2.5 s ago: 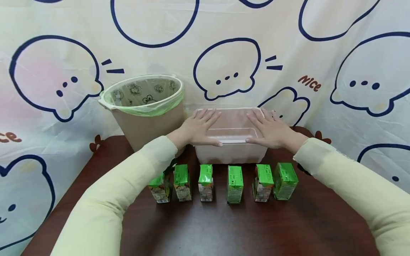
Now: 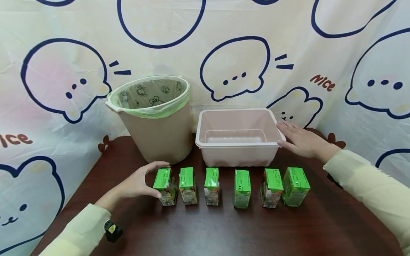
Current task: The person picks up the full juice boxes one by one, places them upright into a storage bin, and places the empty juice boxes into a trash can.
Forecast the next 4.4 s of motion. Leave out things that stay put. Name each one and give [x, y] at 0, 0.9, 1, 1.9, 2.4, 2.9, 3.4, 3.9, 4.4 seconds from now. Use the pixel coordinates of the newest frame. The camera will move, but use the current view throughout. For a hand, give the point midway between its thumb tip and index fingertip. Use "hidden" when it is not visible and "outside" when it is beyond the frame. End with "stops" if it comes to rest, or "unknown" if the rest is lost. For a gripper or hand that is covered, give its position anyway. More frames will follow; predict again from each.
green juice box: [165, 187] [165, 187] [165, 186] [164, 151] [193, 139] [225, 128] [247, 122] [256, 123] [258, 127]
left hand: [162, 179] [164, 178] [164, 177] [163, 139] [195, 126] [228, 114] [251, 108] [259, 110] [261, 118]

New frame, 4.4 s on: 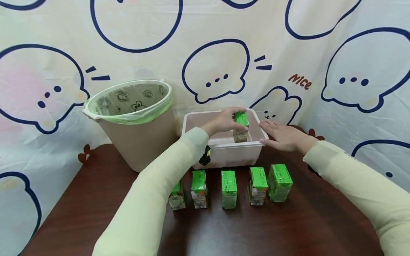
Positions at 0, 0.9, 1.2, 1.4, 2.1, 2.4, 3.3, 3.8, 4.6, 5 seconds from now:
green juice box: [241, 127] [245, 133] [246, 133] [245, 134] [243, 135] stops
left hand: [243, 119] [247, 132] [247, 133] [246, 134] [243, 137] [244, 136] [229, 127] [211, 126] [183, 148] [176, 166]

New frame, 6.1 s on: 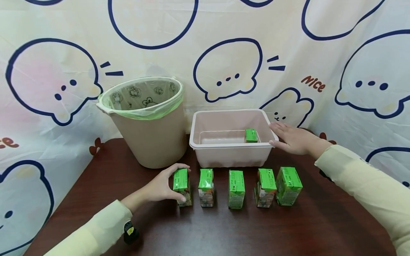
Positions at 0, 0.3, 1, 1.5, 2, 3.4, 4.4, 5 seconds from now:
green juice box: [183, 187] [182, 187] [182, 188] [179, 181] [179, 168] [211, 119] [231, 121] [233, 128]
left hand: [184, 183] [185, 183] [184, 182] [182, 175] [179, 159] [212, 106] [233, 108] [236, 118]

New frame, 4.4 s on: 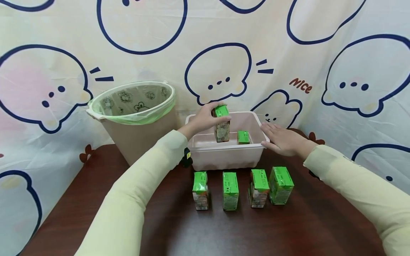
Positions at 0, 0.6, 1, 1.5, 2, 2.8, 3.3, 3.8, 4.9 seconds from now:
green juice box: [222, 124] [225, 130] [226, 132] [229, 134] [230, 136] stops
left hand: [224, 111] [228, 120] [230, 125] [232, 131] [233, 137] [234, 139] [234, 138] [234, 135] [215, 138]

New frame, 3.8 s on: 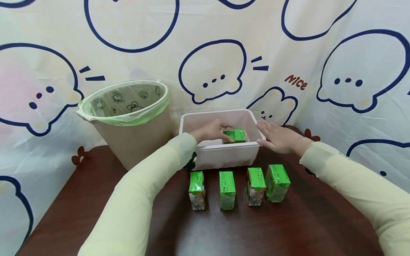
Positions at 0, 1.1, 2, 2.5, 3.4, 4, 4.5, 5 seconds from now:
green juice box: [197, 191] [197, 191] [197, 191] [197, 191] [197, 191] [198, 184] [198, 168] [197, 147]
left hand: [230, 134] [210, 137] [198, 183] [199, 186] [200, 185] [201, 176] [199, 157] [199, 130]

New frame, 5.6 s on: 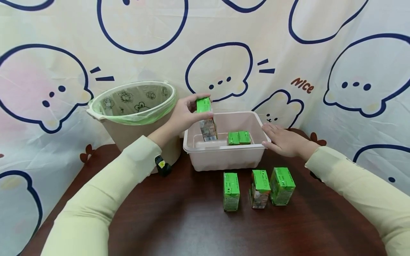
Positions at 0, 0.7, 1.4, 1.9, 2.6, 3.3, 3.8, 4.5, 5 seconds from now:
green juice box: [206, 119] [211, 123] [216, 131] [220, 135] [222, 137] stops
left hand: [207, 104] [214, 111] [219, 122] [222, 130] [225, 138] [224, 142] [224, 142] [225, 141] [226, 137]

